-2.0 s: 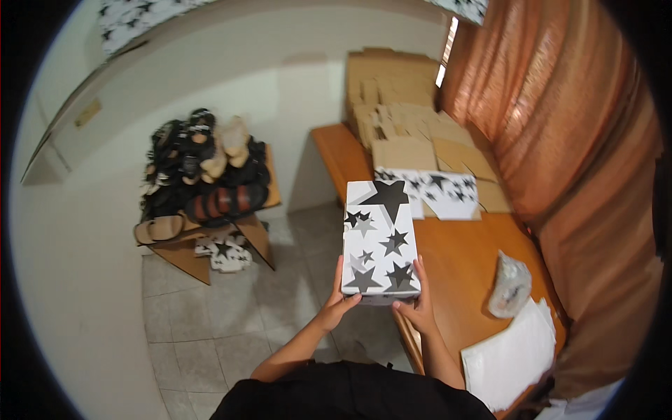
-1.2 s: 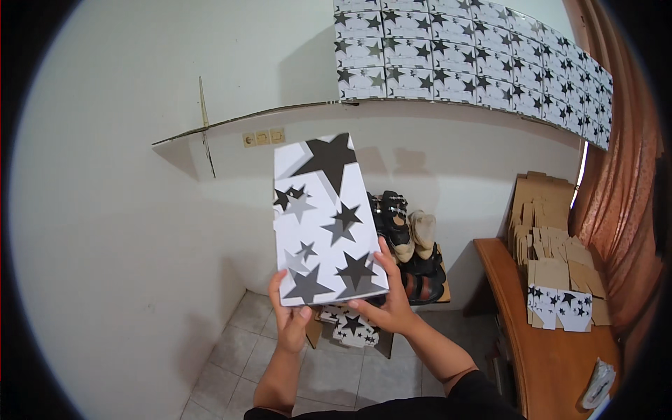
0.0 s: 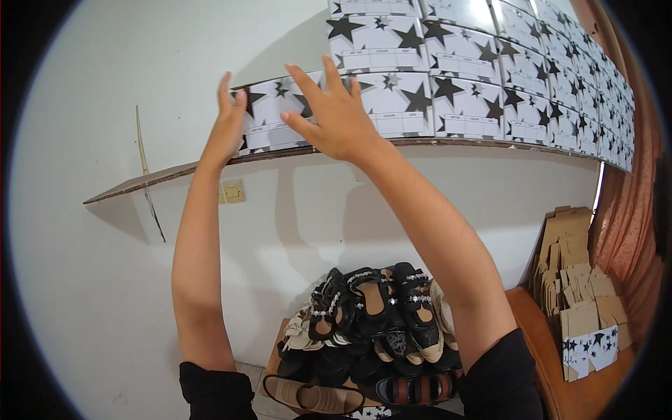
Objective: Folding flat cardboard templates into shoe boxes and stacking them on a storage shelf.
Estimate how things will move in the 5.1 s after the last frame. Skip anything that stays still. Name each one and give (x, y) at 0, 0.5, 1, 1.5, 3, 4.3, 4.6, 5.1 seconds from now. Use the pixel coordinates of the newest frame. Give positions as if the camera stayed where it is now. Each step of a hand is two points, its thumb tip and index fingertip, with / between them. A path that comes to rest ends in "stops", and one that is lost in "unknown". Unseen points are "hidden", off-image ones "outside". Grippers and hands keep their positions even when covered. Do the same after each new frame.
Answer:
white star-patterned shoe box: (589, 344) (589, 344) (589, 344) (589, 344) (588, 347) (610, 330) (611, 347) hidden
left hand: (239, 77)/(230, 64) (266, 97)/(252, 87) (263, 329)/(267, 309) (474, 380)/(481, 374) (556, 379)/(564, 374) (585, 323)/(586, 321) (592, 314)/(589, 308) (615, 345)/(615, 341)
right hand: (289, 113)/(302, 62) (320, 118)/(319, 76) (440, 301)/(446, 269) (517, 380)/(528, 366) (567, 385)/(578, 379) unknown

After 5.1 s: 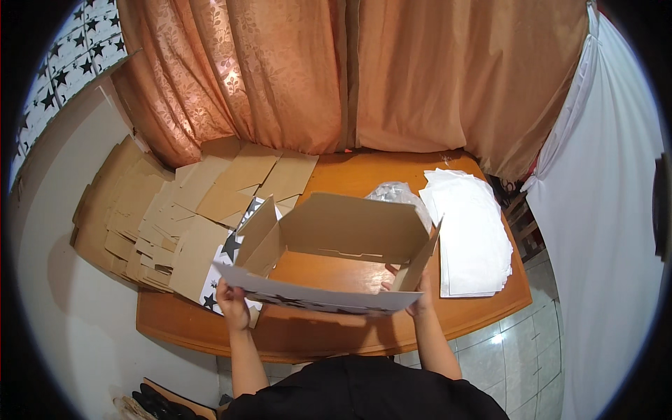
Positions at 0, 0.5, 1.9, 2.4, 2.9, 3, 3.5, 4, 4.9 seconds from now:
white star-patterned shoe box: (331, 257) (341, 294) (348, 319) (346, 321) (364, 310) (365, 304) (349, 308) (349, 300) (349, 297)
right hand: (422, 263)/(413, 250) (424, 258)/(402, 259) (402, 280)/(397, 283) (409, 284)/(396, 292) (420, 268)/(402, 266) (416, 266)/(399, 265) (404, 279)/(399, 278) (410, 284)/(408, 262) (398, 283)/(400, 265)

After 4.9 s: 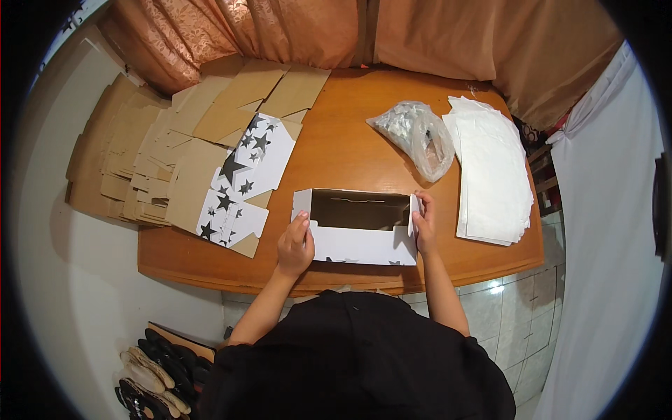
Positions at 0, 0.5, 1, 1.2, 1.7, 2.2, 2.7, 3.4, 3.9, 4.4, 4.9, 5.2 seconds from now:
white star-patterned shoe box: (357, 227) (355, 226) (354, 225) (354, 225) (354, 224) (355, 223) (345, 206) (342, 220) (346, 211) (348, 210) (344, 203) (351, 200)
left hand: (306, 230)/(306, 219) (308, 233)/(307, 219) (334, 237)/(326, 215) (319, 231)/(309, 208) (311, 209)/(292, 187) (327, 212)/(307, 186) (253, 202)/(282, 199) (293, 259)/(279, 231) (300, 257)/(290, 238) (338, 248)/(336, 231) (348, 249)/(340, 222) (364, 226)/(358, 211)
right hand: (411, 213)/(415, 193) (399, 214)/(403, 189) (393, 211)/(408, 176) (391, 215)/(405, 178) (393, 213)/(392, 199) (385, 210)/(395, 184) (438, 185)/(410, 188) (405, 245)/(407, 217) (407, 242)/(413, 221) (370, 254)/(368, 235) (347, 233)/(344, 218) (431, 204)/(433, 188)

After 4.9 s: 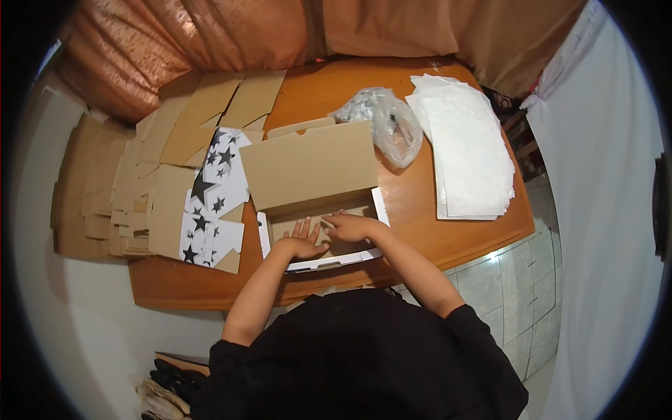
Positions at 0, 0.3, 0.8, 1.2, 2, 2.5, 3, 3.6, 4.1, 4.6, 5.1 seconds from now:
white tissue paper sheet: (466, 148) (466, 148) (465, 151) (439, 198) (319, 200) (325, 207) (327, 231) stops
small silica gel packet: hidden hidden hidden hidden hidden hidden hidden hidden hidden (399, 133) (343, 214)
left hand: (330, 249)/(318, 222) (340, 225)/(332, 210) (378, 219)/(377, 205) (393, 221)/(406, 202) (264, 169)/(264, 176) (339, 212)/(352, 195) (342, 237)/(356, 224) (334, 251)/(332, 250) (321, 235)/(323, 227) (310, 213)/(317, 199) (313, 247)/(318, 238)
right hand: (325, 234)/(320, 218) (404, 192)/(404, 175) (458, 204)/(459, 200) (422, 237)/(414, 230) (374, 200)/(378, 204) (371, 210)/(380, 217) (386, 208)/(383, 213) (401, 191)/(398, 191) (393, 136)/(395, 128) (397, 139)/(402, 134) (346, 217)/(346, 203)

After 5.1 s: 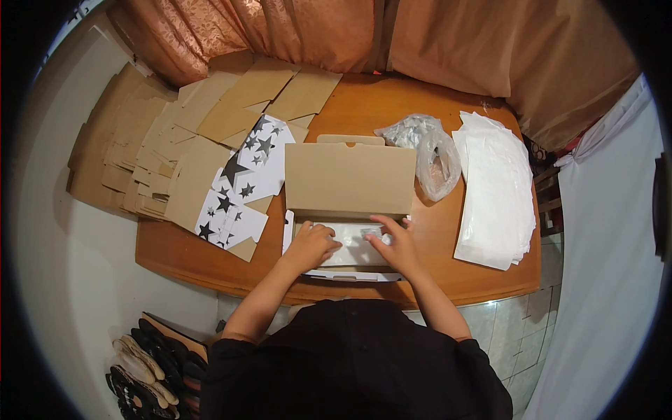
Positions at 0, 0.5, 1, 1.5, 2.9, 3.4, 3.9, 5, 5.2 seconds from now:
white star-patterned shoe box: (349, 215) (345, 220) (345, 248) (342, 245) (345, 222) (345, 222) (344, 218) (334, 280) (308, 293)
white tissue paper sheet: (352, 245) (346, 260) (346, 260) hidden hidden hidden hidden hidden hidden
small silica gel packet: (371, 233) (353, 247) hidden hidden hidden hidden hidden hidden hidden
left hand: (331, 256)/(338, 248) (320, 280)/(318, 272) (339, 289)/(344, 286) (338, 289)/(342, 289) (330, 252)/(327, 245) (330, 253)/(326, 246) (330, 249)/(326, 243) (311, 299)/(306, 282) (291, 318)/(284, 297)
right hand: (372, 237)/(375, 223) (410, 183)/(434, 165) (384, 252)/(416, 225) (371, 277)/(403, 257) (355, 265)/(352, 257) (355, 261)/(351, 256) (349, 249)/(351, 237) (369, 269)/(356, 264) (345, 287)/(330, 277)

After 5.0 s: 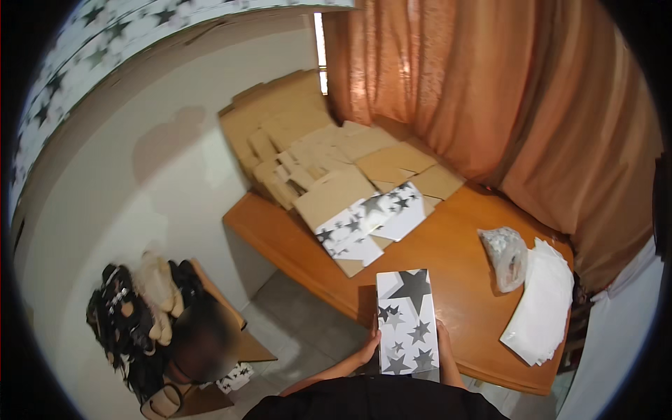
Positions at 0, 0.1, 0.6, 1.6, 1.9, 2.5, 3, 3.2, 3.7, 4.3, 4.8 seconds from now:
white star-patterned shoe box: (406, 321) (388, 318) (173, 392) hidden hidden hidden hidden hidden hidden hidden hidden
left hand: (378, 329)/(377, 317) (360, 334)/(358, 317) outside/(159, 396) unknown
right hand: (438, 322)/(427, 317) (421, 325)/(410, 315) outside/(195, 404) unknown

